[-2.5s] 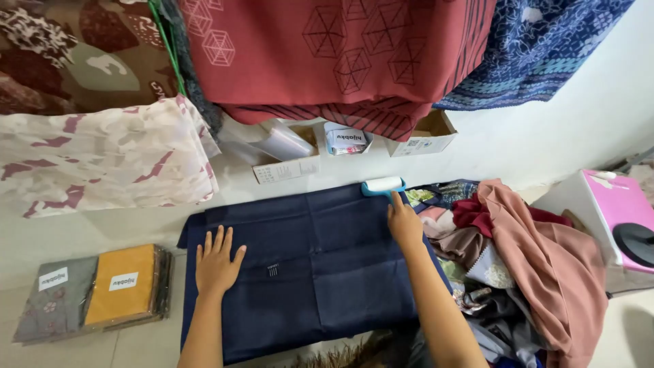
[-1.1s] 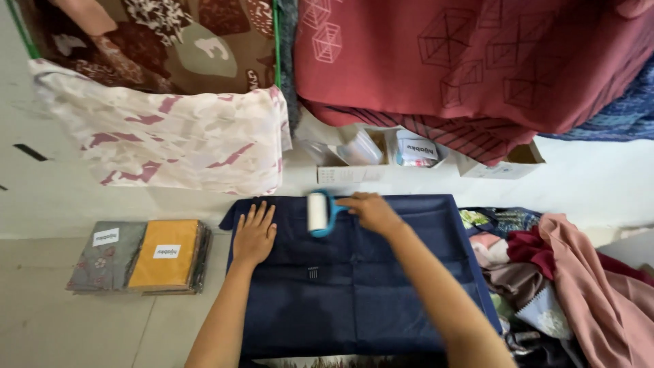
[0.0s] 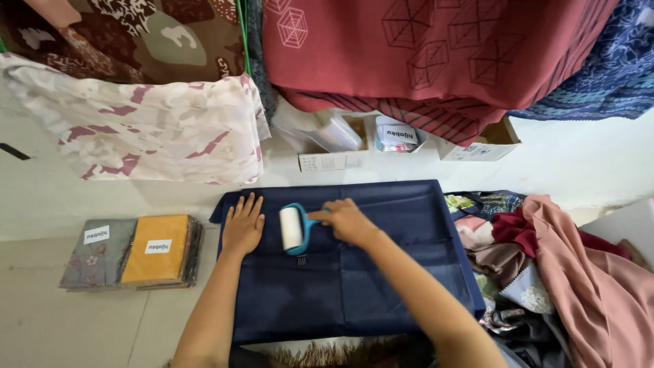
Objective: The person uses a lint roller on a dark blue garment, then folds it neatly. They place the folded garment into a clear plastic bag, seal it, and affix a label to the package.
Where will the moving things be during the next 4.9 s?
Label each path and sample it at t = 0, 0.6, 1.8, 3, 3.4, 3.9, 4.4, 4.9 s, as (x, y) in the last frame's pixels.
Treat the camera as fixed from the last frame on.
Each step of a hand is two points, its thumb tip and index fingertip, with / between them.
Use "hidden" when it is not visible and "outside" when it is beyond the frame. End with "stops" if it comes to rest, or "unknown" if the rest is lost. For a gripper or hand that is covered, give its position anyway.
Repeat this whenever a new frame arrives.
blue-handled lint roller: (301, 226) (442, 225) (512, 152) stops
dark navy satin garment: (341, 260) (341, 260) (341, 260) (341, 260) (354, 256) (351, 250) stops
left hand: (262, 215)/(261, 198) (264, 215)/(263, 198) (316, 328)/(318, 295) (244, 328)/(266, 312) (245, 302)/(249, 291) (245, 279)/(234, 276) (240, 284)/(234, 281) (242, 284)/(232, 279)
right hand: (322, 222)/(308, 219) (472, 229)/(456, 219) (456, 204)/(487, 183) (452, 331)/(452, 307) (464, 319)/(458, 302) (460, 289)/(462, 274) (458, 276)/(461, 270) (464, 284)/(463, 263)

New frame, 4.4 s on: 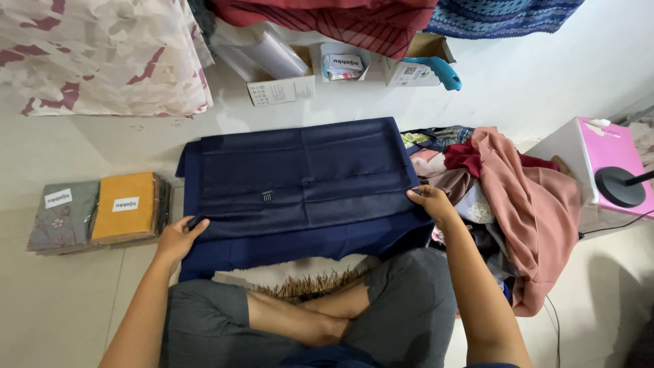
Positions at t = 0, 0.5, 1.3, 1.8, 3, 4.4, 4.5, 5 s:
dark navy satin garment: (306, 178) (304, 180) (305, 179) (308, 170) (301, 154) stops
left hand: (203, 222)/(197, 222) (204, 222)/(196, 221) (203, 223)/(201, 224) (189, 171)/(191, 173) (210, 131)/(185, 125) (207, 135)/(195, 128) (207, 136)/(194, 129) (207, 140)/(195, 134)
right hand: (403, 194)/(407, 191) (410, 203)/(410, 186) (416, 201)/(418, 197) (413, 146)/(415, 144) (390, 122)/(395, 110) (395, 119)/(396, 118) (402, 119)/(401, 118) (391, 121)/(391, 120)

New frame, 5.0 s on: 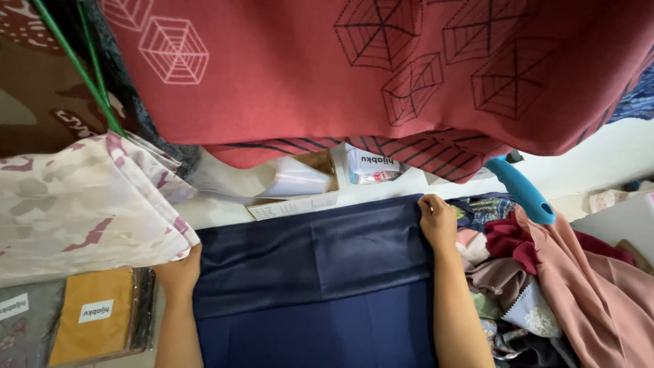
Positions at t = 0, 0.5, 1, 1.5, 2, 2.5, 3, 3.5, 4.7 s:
blue-handled lint roller: (511, 181) (511, 181) (511, 181) (511, 181) (511, 181) (511, 181) (511, 181) (511, 181) outside
dark navy satin garment: (316, 258) (320, 256) (320, 255) (320, 256) outside (334, 324) (330, 329) stops
left hand: (198, 239)/(183, 232) (193, 238)/(177, 237) (192, 239)/(179, 239) (196, 235)/(181, 231) (120, 351)/(77, 348) (206, 300)/(193, 297) (324, 339)/(322, 313) (233, 331)/(219, 301) (217, 336)/(218, 306)
right hand: (421, 201)/(421, 201) (417, 198)/(422, 193) (418, 199)/(423, 195) (433, 197)/(433, 195) (535, 266)/(549, 267) (444, 250)/(444, 243) (324, 337)/(320, 304) (423, 277)/(424, 257) outside/(262, 365)

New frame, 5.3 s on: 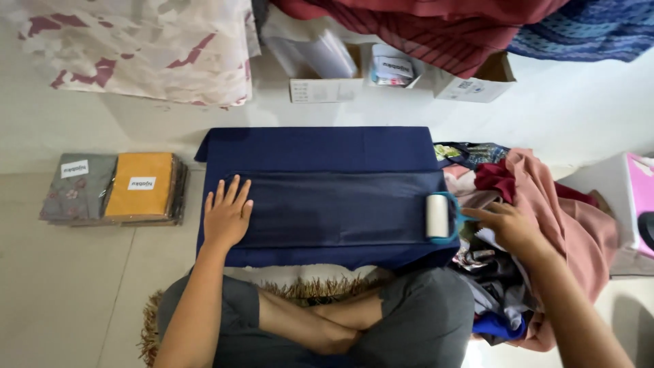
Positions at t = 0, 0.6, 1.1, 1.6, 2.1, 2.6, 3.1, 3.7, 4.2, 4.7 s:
blue-handled lint roller: (447, 217) (295, 193) (432, 187) (311, 224) (399, 216) (475, 170) (488, 67) (496, 86) stops
dark navy satin garment: (332, 209) (332, 209) (332, 209) (332, 209) (332, 209) (332, 209) (332, 209) (332, 209) (336, 213) (369, 215)
left hand: (249, 203)/(249, 183) (271, 203)/(266, 180) (269, 204)/(264, 182) (268, 203)/(263, 181) (270, 202)/(265, 181) (272, 201)/(266, 179) (274, 201)/(266, 179) (232, 198)/(215, 194) (239, 217)/(219, 211) (292, 198)/(287, 152)
right hand: (479, 224)/(464, 215) (313, 193)/(303, 184) (455, 192)/(445, 181) (331, 223)/(323, 213) (423, 219)/(413, 211) (509, 187)/(506, 169) (497, 82)/(500, 72) (344, 231)/(338, 170) (341, 252)/(318, 184) (347, 253)/(321, 185)

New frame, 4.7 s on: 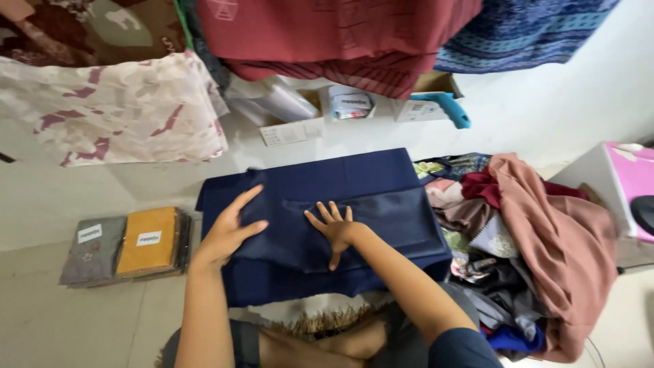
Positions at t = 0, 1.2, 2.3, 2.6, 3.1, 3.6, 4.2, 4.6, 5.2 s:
dark navy satin garment: (337, 231) (376, 225) (379, 229) (379, 229) (385, 228) (373, 227) (323, 180) (324, 234) (329, 151)
left hand: (270, 225)/(263, 186) (425, 232)/(420, 200) (360, 245)/(350, 214) (347, 220)/(349, 212) (328, 221)/(343, 211) (321, 212)/(321, 202) (283, 185)/(276, 178) (302, 259)/(300, 253) (287, 157)/(288, 151)
right hand: (337, 273)/(306, 213) (433, 214)/(426, 211) (384, 215)/(393, 195) (365, 239)/(370, 223) (345, 258)/(345, 257) (415, 200)/(414, 189) (383, 172)/(378, 165) (377, 240)/(371, 237) (385, 148)/(381, 149)

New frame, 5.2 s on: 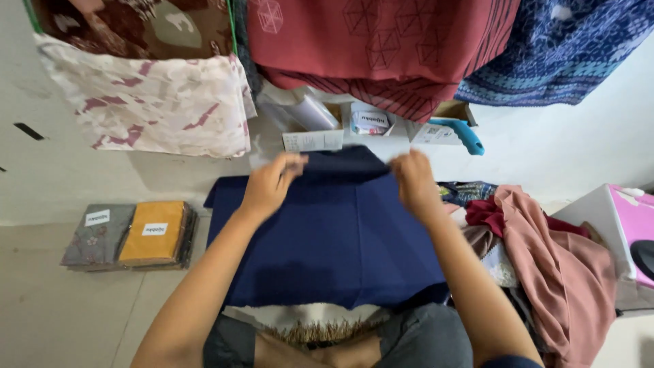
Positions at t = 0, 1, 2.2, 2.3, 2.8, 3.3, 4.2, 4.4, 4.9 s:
blue-handled lint roller: (459, 129) (459, 129) (450, 124) (453, 115) (324, 270) (297, 211) (323, 196) (331, 214) (374, 285)
dark navy satin garment: (342, 166) (336, 238) stops
left hand: (301, 167)/(303, 162) (341, 239)/(340, 225) (296, 230)/(290, 215) (292, 240)/(287, 224) (310, 285)/(292, 244) (311, 284)/(295, 243) (311, 283)/(298, 249) (310, 283)/(298, 248) (319, 264)/(309, 239)
right hand: (396, 168)/(391, 170) (345, 234)/(346, 219) (452, 133)/(463, 119) (459, 125)/(466, 115) (335, 300)/(337, 275) (305, 231)/(306, 211) (327, 215)/(332, 198) (338, 238)/(341, 220) (381, 323)/(387, 294)

